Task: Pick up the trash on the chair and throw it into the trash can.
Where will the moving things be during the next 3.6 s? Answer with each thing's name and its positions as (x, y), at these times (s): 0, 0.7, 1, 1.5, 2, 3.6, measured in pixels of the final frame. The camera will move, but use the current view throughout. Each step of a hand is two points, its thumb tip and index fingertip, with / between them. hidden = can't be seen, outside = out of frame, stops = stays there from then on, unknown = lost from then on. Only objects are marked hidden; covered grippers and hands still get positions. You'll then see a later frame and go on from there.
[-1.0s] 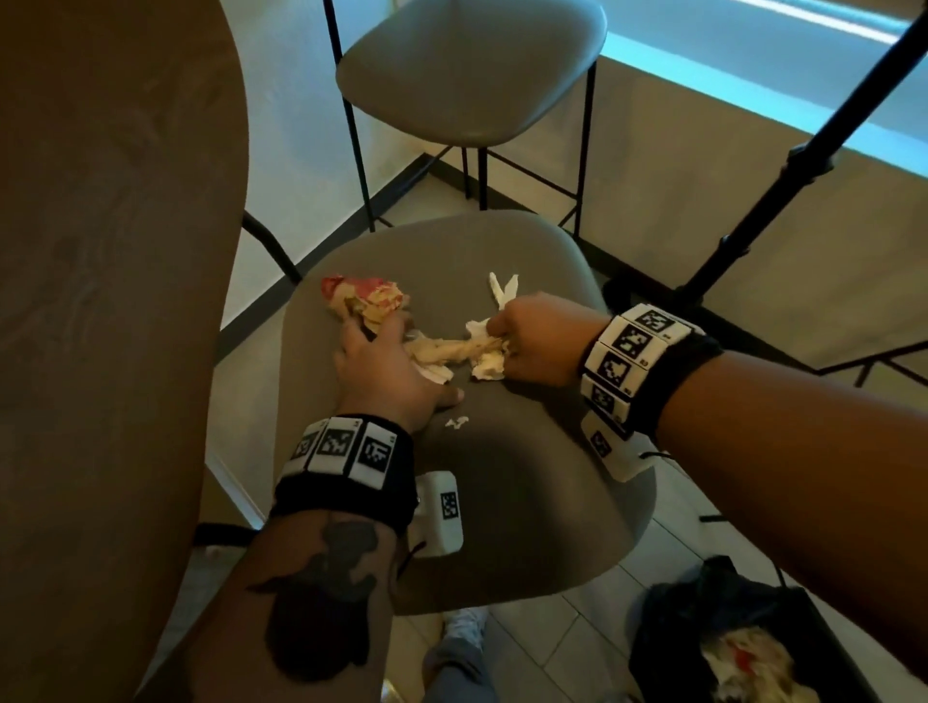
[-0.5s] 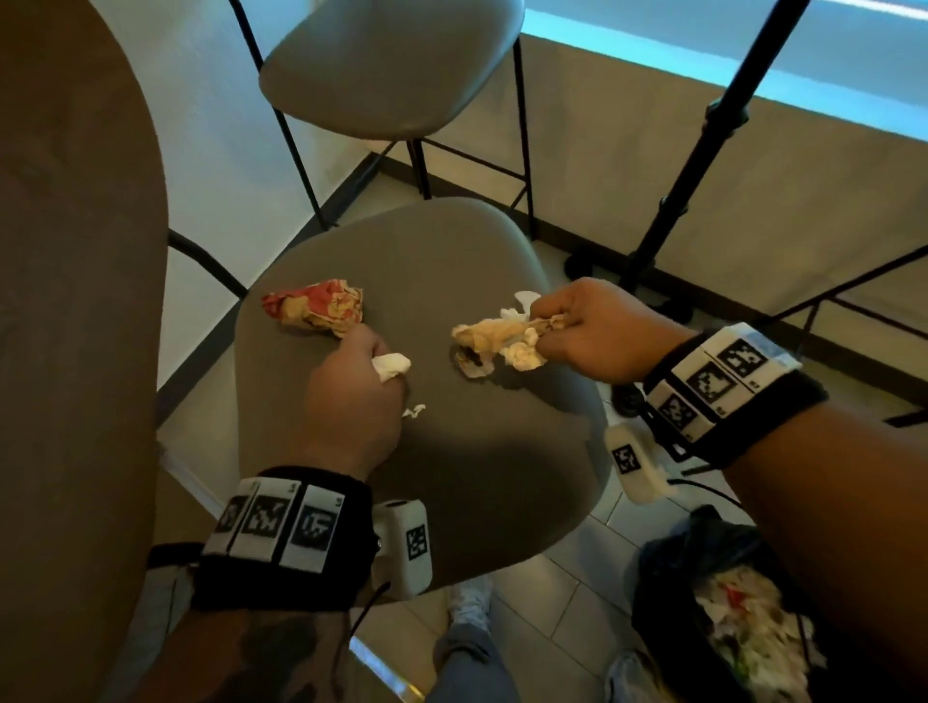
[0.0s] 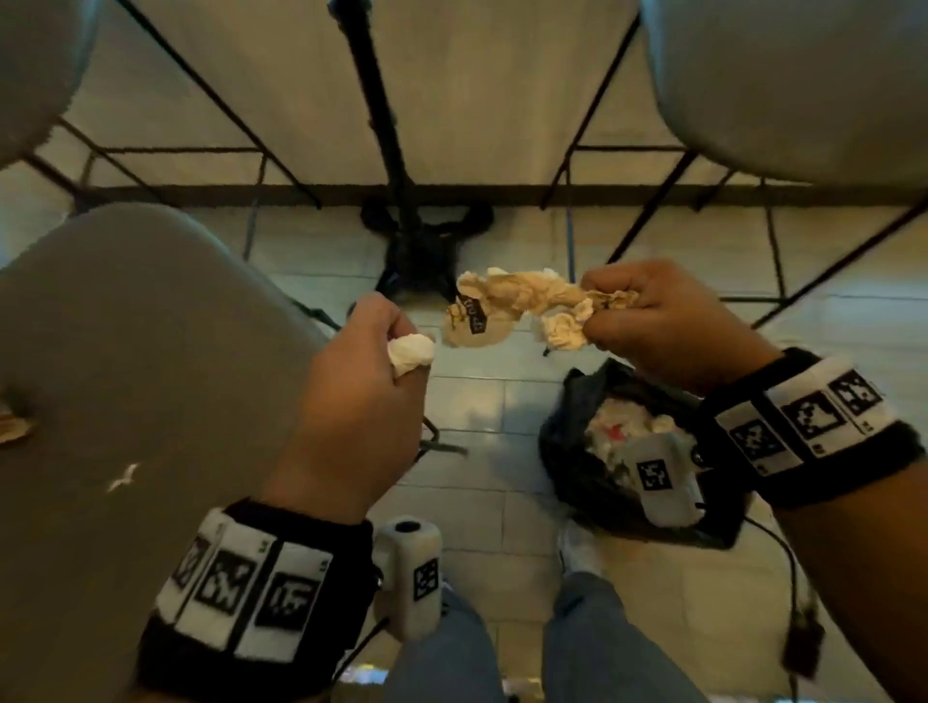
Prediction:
crumpled brown paper and white tissues: (525, 304) (705, 459) (688, 445) hidden hidden hidden
small white tissue wad: (410, 352) (654, 446) hidden hidden hidden hidden
left hand: (429, 334)/(416, 353) (663, 455)/(656, 445) (677, 496)/(649, 410) (588, 503)/(575, 466) unknown
right hand: (577, 335)/(593, 345) (706, 474)/(709, 481) (696, 462)/(728, 469) (625, 474)/(624, 467) unknown

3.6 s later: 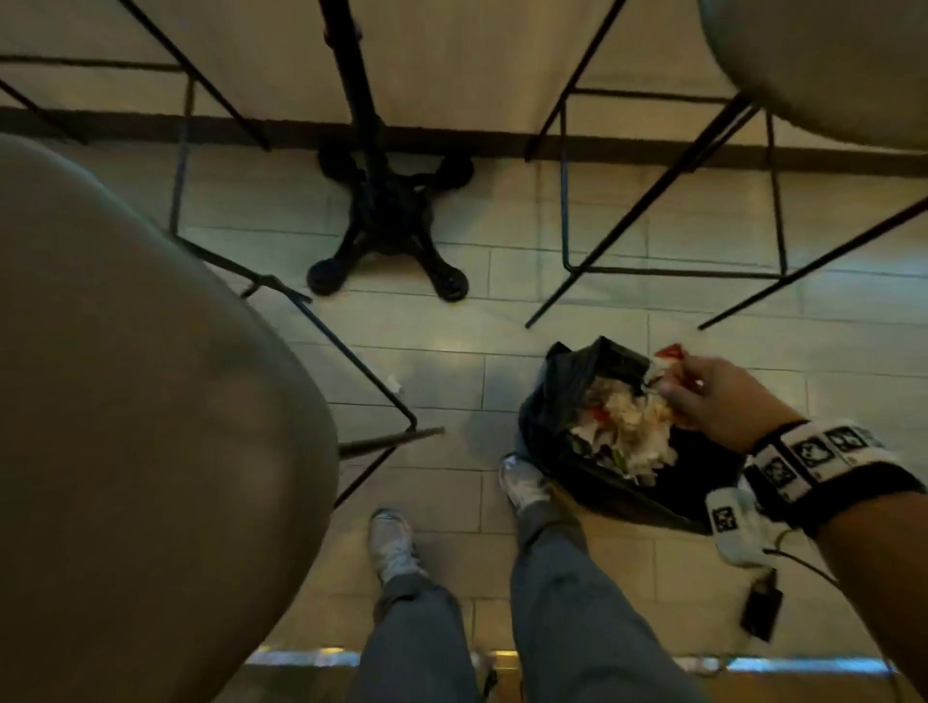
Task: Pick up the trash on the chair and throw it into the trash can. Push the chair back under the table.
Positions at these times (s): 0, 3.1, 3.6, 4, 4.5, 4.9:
gray high chair with wooden backrest: (102, 464) hidden hidden outside hidden hidden

